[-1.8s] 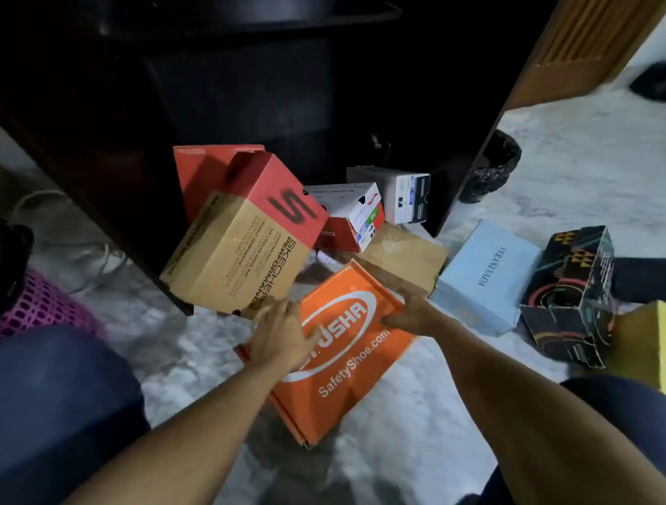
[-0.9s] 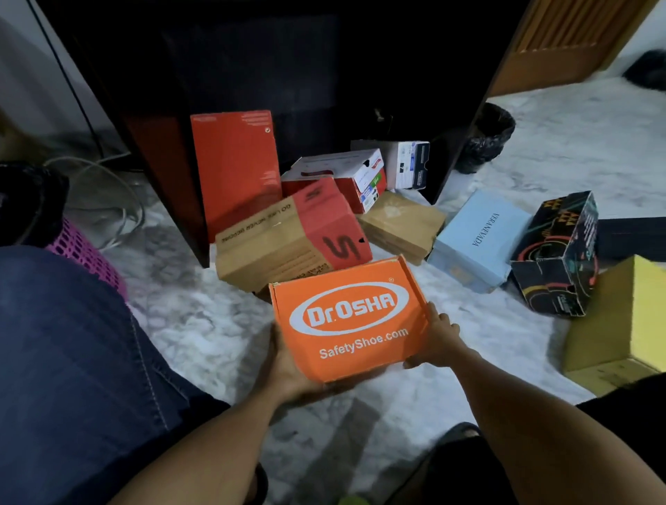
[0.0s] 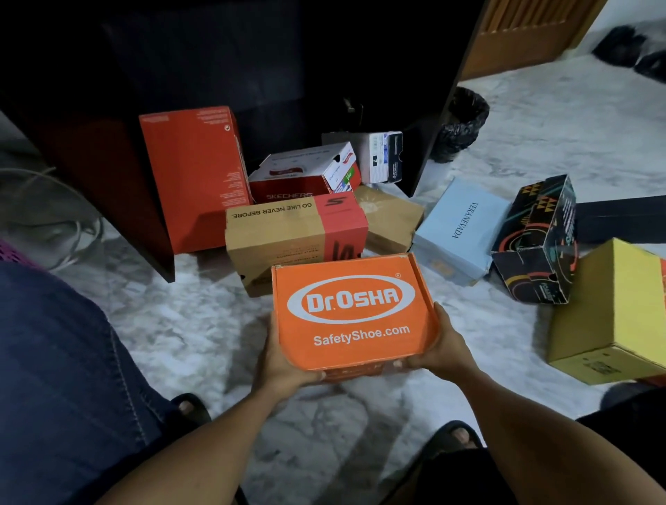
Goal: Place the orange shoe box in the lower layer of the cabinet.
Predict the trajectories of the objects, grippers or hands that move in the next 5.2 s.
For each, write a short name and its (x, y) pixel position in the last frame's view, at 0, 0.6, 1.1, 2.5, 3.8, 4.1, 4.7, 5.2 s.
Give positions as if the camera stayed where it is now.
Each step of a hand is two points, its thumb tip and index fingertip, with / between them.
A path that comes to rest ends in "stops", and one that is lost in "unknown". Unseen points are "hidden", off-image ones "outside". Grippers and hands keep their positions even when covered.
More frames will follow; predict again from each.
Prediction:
orange Dr.Osha shoe box: (354, 312) (446, 277) (408, 87) (232, 40) (221, 42) (216, 59) (216, 106) (220, 120)
left hand: (331, 378)/(280, 307) (390, 330)/(349, 250) (312, 170)/(260, 89) (190, 64)/(146, 21) (182, 68)/(124, 20) (185, 97)/(132, 51) (197, 153)/(168, 134) (196, 150)/(169, 138)
right hand: (394, 360)/(429, 300) (501, 308)/(578, 261) (508, 105)/outside (261, 47)/(298, 25) (258, 60)/(288, 32) (256, 91)/(278, 65) (252, 113)/(268, 91) (262, 123)/(273, 106)

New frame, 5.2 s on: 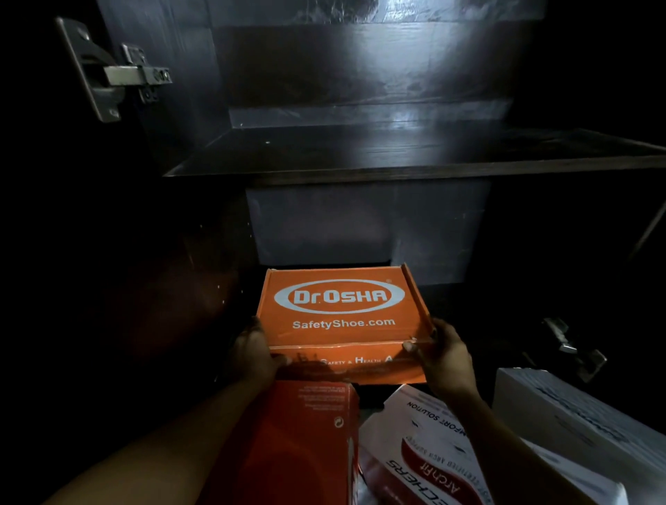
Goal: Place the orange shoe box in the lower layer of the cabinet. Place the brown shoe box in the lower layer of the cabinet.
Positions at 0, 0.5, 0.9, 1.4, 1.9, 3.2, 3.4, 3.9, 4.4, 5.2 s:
orange Dr.Osha shoe box: (341, 320) (327, 304) (326, 303) (315, 357) stops
brown Skechers shoe box with red band: hidden hidden hidden outside outside outside outside outside hidden (357, 298)
left hand: (295, 360)/(267, 330) (287, 348)/(257, 319) (294, 338)/(261, 304) (392, 421)/(320, 319) unknown
right hand: (406, 346)/(428, 317) (376, 340)/(406, 313) (372, 347)/(406, 299) (565, 459)/(604, 325) unknown

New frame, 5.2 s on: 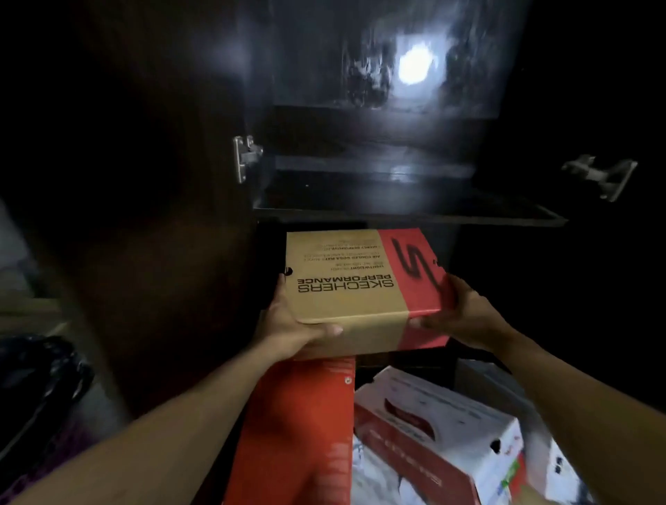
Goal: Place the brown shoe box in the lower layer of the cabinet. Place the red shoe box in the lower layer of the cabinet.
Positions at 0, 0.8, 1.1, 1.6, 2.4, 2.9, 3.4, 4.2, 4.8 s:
brown Skechers shoe box with red band: (364, 289) (336, 272) (333, 271) (330, 279) stops
red Nike shoe box: (299, 429) (299, 429) (299, 429) (299, 429) (299, 429) (300, 442) (320, 445) (334, 496) outside
left hand: (343, 334)/(300, 277) (310, 304)/(284, 282) (310, 303)/(284, 285) (324, 304)/(285, 256) outside/(233, 501) outside outside/(222, 483) outside/(221, 445) outside/(331, 493)
right hand: (413, 323)/(432, 278) (369, 315)/(393, 277) (365, 313)/(392, 273) (364, 321)/(379, 265) outside outside outside/(399, 466) outside/(446, 470) outside/(459, 498)

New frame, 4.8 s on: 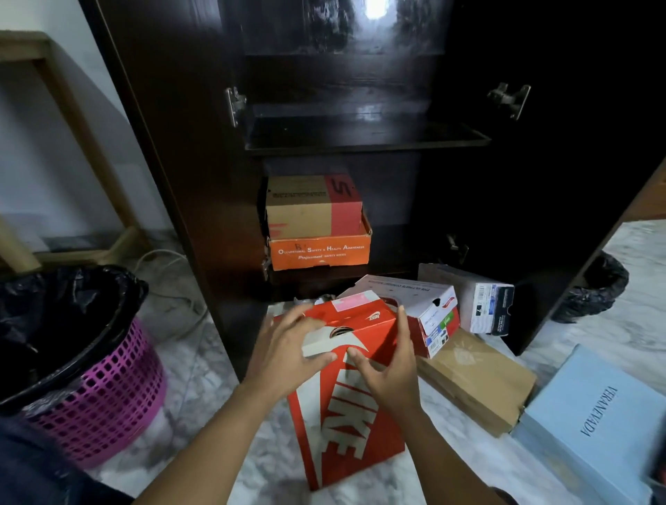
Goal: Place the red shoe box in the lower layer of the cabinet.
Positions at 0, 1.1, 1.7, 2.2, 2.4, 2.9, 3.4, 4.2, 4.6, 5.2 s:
red Nike shoe box: (341, 387) (331, 372) (326, 334) (371, 260) (374, 233) (332, 197) (318, 190) (314, 182) stops
left hand: (338, 351)/(326, 316) (292, 327)/(286, 307) (253, 319)/(239, 299) (323, 290)/(296, 246) (327, 249)/(301, 214) (296, 203)/(265, 179) (297, 208)/(275, 185) (330, 195)/(305, 166) (414, 258)/(395, 213) (441, 387)/(422, 367)
right hand: (350, 348)/(400, 306) (352, 428)/(405, 389) (375, 359)/(415, 318) (428, 259)/(434, 229) (424, 215)/(430, 193) (371, 199)/(386, 182) (348, 203)/(371, 175) (374, 201)/(387, 182) (469, 260)/(495, 230) (493, 421)/(516, 415)

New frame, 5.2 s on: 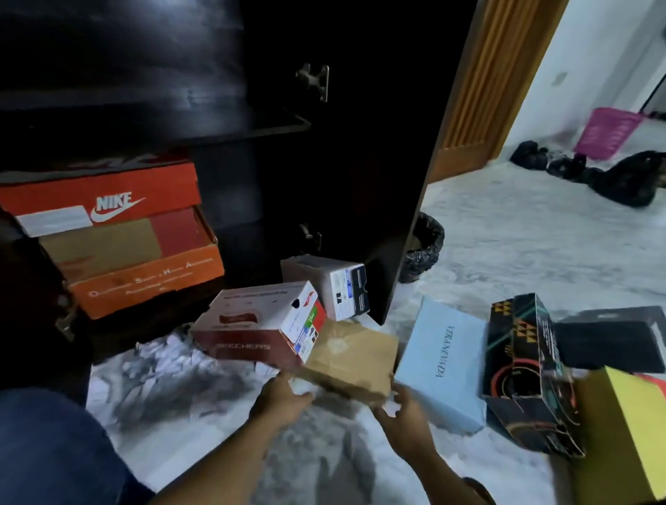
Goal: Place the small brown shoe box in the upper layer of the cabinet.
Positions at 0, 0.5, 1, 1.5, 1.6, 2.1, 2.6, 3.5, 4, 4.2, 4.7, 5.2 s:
small brown shoe box with diamond logo: (352, 359) (352, 359) (347, 368) (351, 381) (351, 390) (349, 402) (346, 401) (359, 353) (283, 152) (251, 98) (252, 81) (250, 79)
left hand: (316, 394)/(297, 377) (328, 408)/(309, 371) (326, 416)/(328, 377) (336, 433)/(333, 398) (343, 441)/(342, 408) (312, 410)/(296, 369) (312, 444)/(270, 380) (330, 381)/(287, 328) (237, 191)/(180, 127) (207, 138)/(149, 81) (230, 94)/(222, 94) (243, 104)/(233, 101)
right hand: (369, 406)/(387, 388) (357, 412)/(372, 391) (361, 419)/(381, 392) (376, 425)/(393, 398) (389, 440)/(399, 410) (405, 439)/(410, 420) (381, 440)/(401, 409) (386, 378)/(430, 339) (337, 178)/(384, 141) (291, 128)/(340, 97) (259, 131)/(282, 97) (265, 135)/(279, 98)

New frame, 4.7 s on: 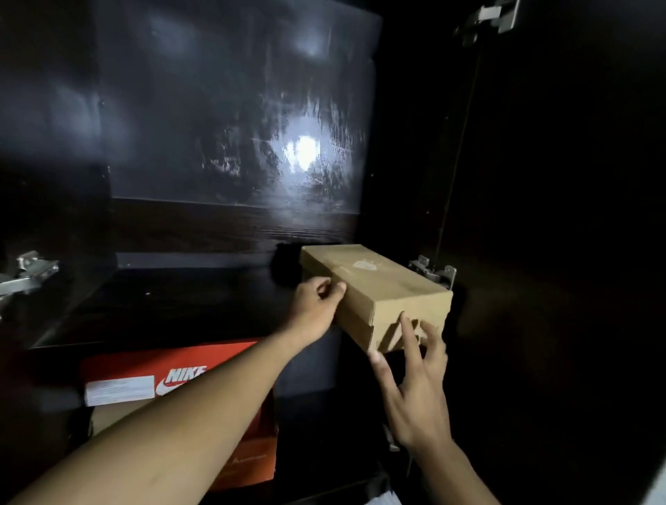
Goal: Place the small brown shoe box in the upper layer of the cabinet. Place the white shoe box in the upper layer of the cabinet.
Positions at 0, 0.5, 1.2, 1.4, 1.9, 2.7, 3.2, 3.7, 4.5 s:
small brown shoe box with diamond logo: (375, 292) (367, 279) (370, 302) stops
white and red Skechers shoe box: outside outside outside outside outside outside (406, 291) (418, 254) (381, 236)
left hand: (341, 288)/(331, 283) (350, 294)/(339, 285) outside outside outside outside/(243, 480) (327, 292)/(283, 229) (393, 241)/(386, 250) (367, 256)/(358, 245)
right hand: (375, 353)/(406, 308) (370, 335)/(391, 292) outside outside outside outside (479, 350)/(593, 291) (404, 297)/(459, 245) (399, 296)/(405, 262)

